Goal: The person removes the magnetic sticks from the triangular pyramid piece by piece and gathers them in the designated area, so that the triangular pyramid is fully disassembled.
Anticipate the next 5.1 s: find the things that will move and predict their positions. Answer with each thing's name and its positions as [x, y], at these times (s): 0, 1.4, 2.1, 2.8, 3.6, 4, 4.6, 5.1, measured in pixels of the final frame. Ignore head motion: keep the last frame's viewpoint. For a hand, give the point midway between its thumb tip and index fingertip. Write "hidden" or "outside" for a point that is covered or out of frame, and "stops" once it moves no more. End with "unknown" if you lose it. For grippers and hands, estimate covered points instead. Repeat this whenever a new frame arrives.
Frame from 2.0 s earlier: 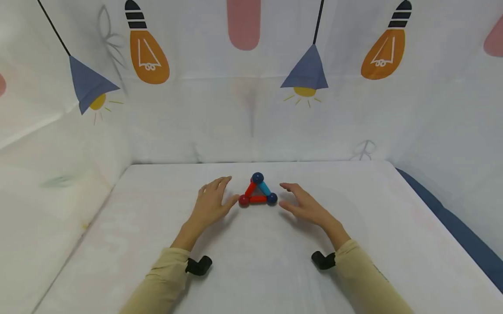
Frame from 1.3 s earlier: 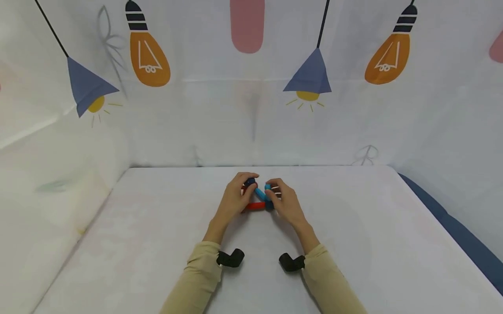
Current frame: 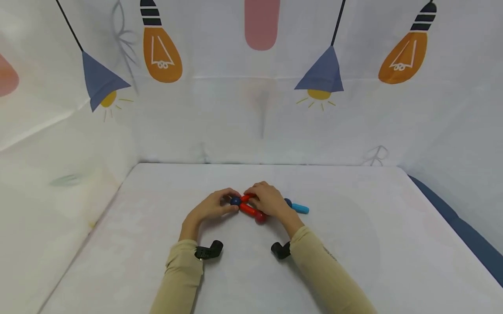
dark blue magnetic ball: [235, 201] [243, 188] [256, 177] [256, 187] stops
dark blue magnetic ball: [288, 203] [296, 210] hidden hidden [298, 209] [300, 208] hidden hidden
red magnetic ball: [260, 217] hidden [269, 220] [269, 218] [268, 220] [270, 218] [273, 221] [274, 226]
red magnetic stick: [248, 210] [254, 216] [255, 218] [256, 217] [255, 218] [246, 217] [222, 196] [222, 196]
red magnetic stick: [245, 198] [258, 196] [259, 197] [258, 196] [258, 197] [261, 195] [264, 200] [264, 200]
light blue magnetic stick: [300, 208] [310, 216] [317, 218] [313, 217] [311, 217] [314, 216] [323, 223] hidden
left hand: [240, 204] [244, 187] [257, 175] [258, 221] [256, 224] [246, 223] [224, 200] [226, 195]
right hand: [247, 199] [254, 219] [267, 223] [265, 224] [265, 223] [268, 222] [272, 226] [277, 200]

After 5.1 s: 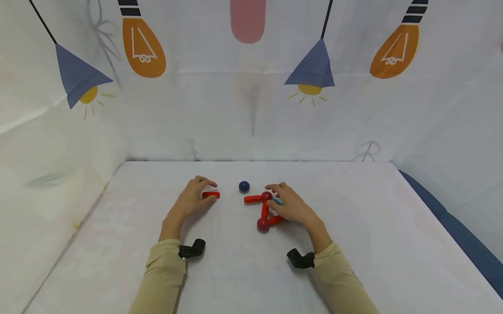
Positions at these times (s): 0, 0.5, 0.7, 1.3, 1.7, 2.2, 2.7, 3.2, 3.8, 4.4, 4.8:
red magnetic ball: [263, 225] [261, 233] [262, 233] [261, 233] [262, 233] [262, 233] [262, 232] [262, 232] [262, 234] [265, 239] [265, 239]
red magnetic ball: [266, 197] [263, 203] [263, 204] [263, 203] [263, 202] [263, 202] [263, 202] [263, 203] [262, 204] [255, 209] [252, 209]
red magnetic stick: [253, 199] [249, 206] [249, 206] [250, 206] [227, 199] [211, 197] stops
red magnetic stick: [265, 210] [262, 217] [262, 218] [262, 218] [263, 217] [263, 217] [263, 216] [263, 217] [262, 219] [260, 223] [257, 223]
left hand: [215, 193] [254, 208] [254, 209] [252, 209] [232, 203] [213, 200] [214, 201] [211, 202] [220, 195] [259, 209] [253, 211]
right hand: [267, 198] [265, 205] [265, 205] [265, 206] [266, 205] [266, 205] [266, 206] stops

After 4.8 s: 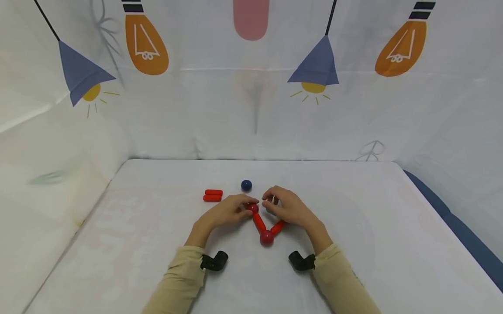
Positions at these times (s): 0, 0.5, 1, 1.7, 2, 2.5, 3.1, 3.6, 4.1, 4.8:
red magnetic ball: [266, 238] [265, 235] [271, 230] [271, 232] [269, 229] [269, 224] [265, 218] [267, 217] [267, 220] [263, 218]
red magnetic ball: [254, 208] [252, 206] [257, 199] [259, 182] stops
red magnetic stick: [259, 222] [257, 218] [264, 213] [263, 221] [261, 220] [255, 218] [251, 217] [216, 208] [212, 204] [213, 205]
red magnetic stick: [277, 229] hidden hidden hidden hidden hidden hidden hidden [277, 215] [276, 214]
light blue magnetic stick: [305, 220] [307, 218] [315, 215] [318, 219] [317, 218] [310, 214] [308, 216] [311, 215] hidden hidden
light blue magnetic stick: hidden hidden hidden [282, 205] [282, 204] [280, 201] [281, 199] [284, 199] [280, 195] hidden
left hand: [255, 210] [254, 208] [260, 200] [262, 183] [262, 186] [258, 199] [247, 220] [215, 210] [208, 207] [221, 201]
right hand: [264, 206] [258, 224] [264, 217] [261, 229] [260, 228] [257, 226] [257, 225] [263, 224] [267, 221] [271, 219]

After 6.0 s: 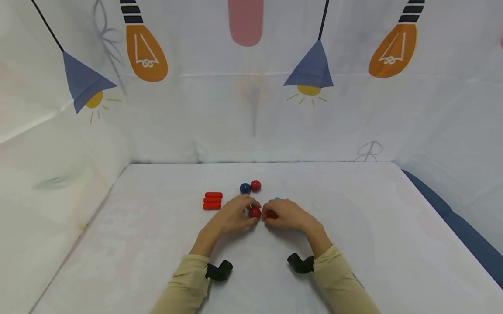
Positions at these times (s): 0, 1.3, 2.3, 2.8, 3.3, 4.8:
dark blue magnetic ball: hidden hidden [270, 216] [269, 223] [269, 227] [275, 224]
red magnetic ball: [255, 213] [267, 185] [263, 192] [256, 199] [248, 207] [253, 205]
red magnetic stick: [271, 215] [255, 226] [281, 234] [284, 230] hidden hidden
light blue magnetic stick: hidden hidden [275, 203] [261, 212] [259, 217] [264, 214]
light blue magnetic stick: [277, 199] hidden [257, 220] [255, 226] [255, 231] hidden
left hand: [258, 217] [269, 186] [259, 224] [256, 232] [257, 237] [236, 210]
right hand: [266, 223] [250, 233] [272, 232] [272, 224] [269, 230] [270, 223]

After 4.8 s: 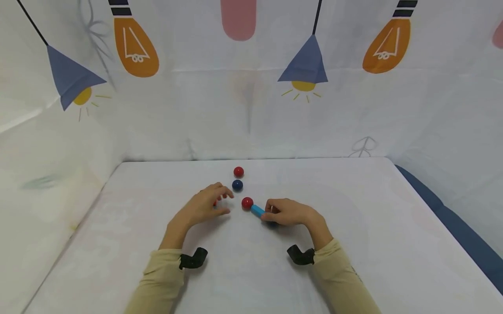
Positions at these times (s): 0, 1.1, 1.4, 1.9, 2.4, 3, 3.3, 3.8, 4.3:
dark blue magnetic ball: [270, 222] [271, 225] [272, 223] [265, 222] [262, 221] [263, 221] [263, 221] [255, 217] [257, 213]
red magnetic ball: [248, 203] [255, 179] [251, 183] stops
light blue magnetic stick: [259, 212] [257, 217] [258, 217] [251, 219] [234, 218] [206, 214] [206, 216] stops
left hand: [230, 208] [260, 183] [263, 191] [256, 223] [237, 224] [206, 219] [206, 220] [249, 219] [261, 217]

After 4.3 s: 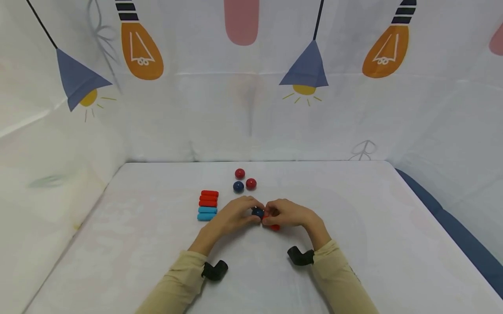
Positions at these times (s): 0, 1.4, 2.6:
dark blue magnetic ball: [258, 214] [265, 179] [263, 183]
red magnetic stick: [273, 224] [284, 232] [252, 207]
left hand: [262, 217] [268, 181] [249, 210]
right hand: [265, 224] [278, 233] [265, 210]

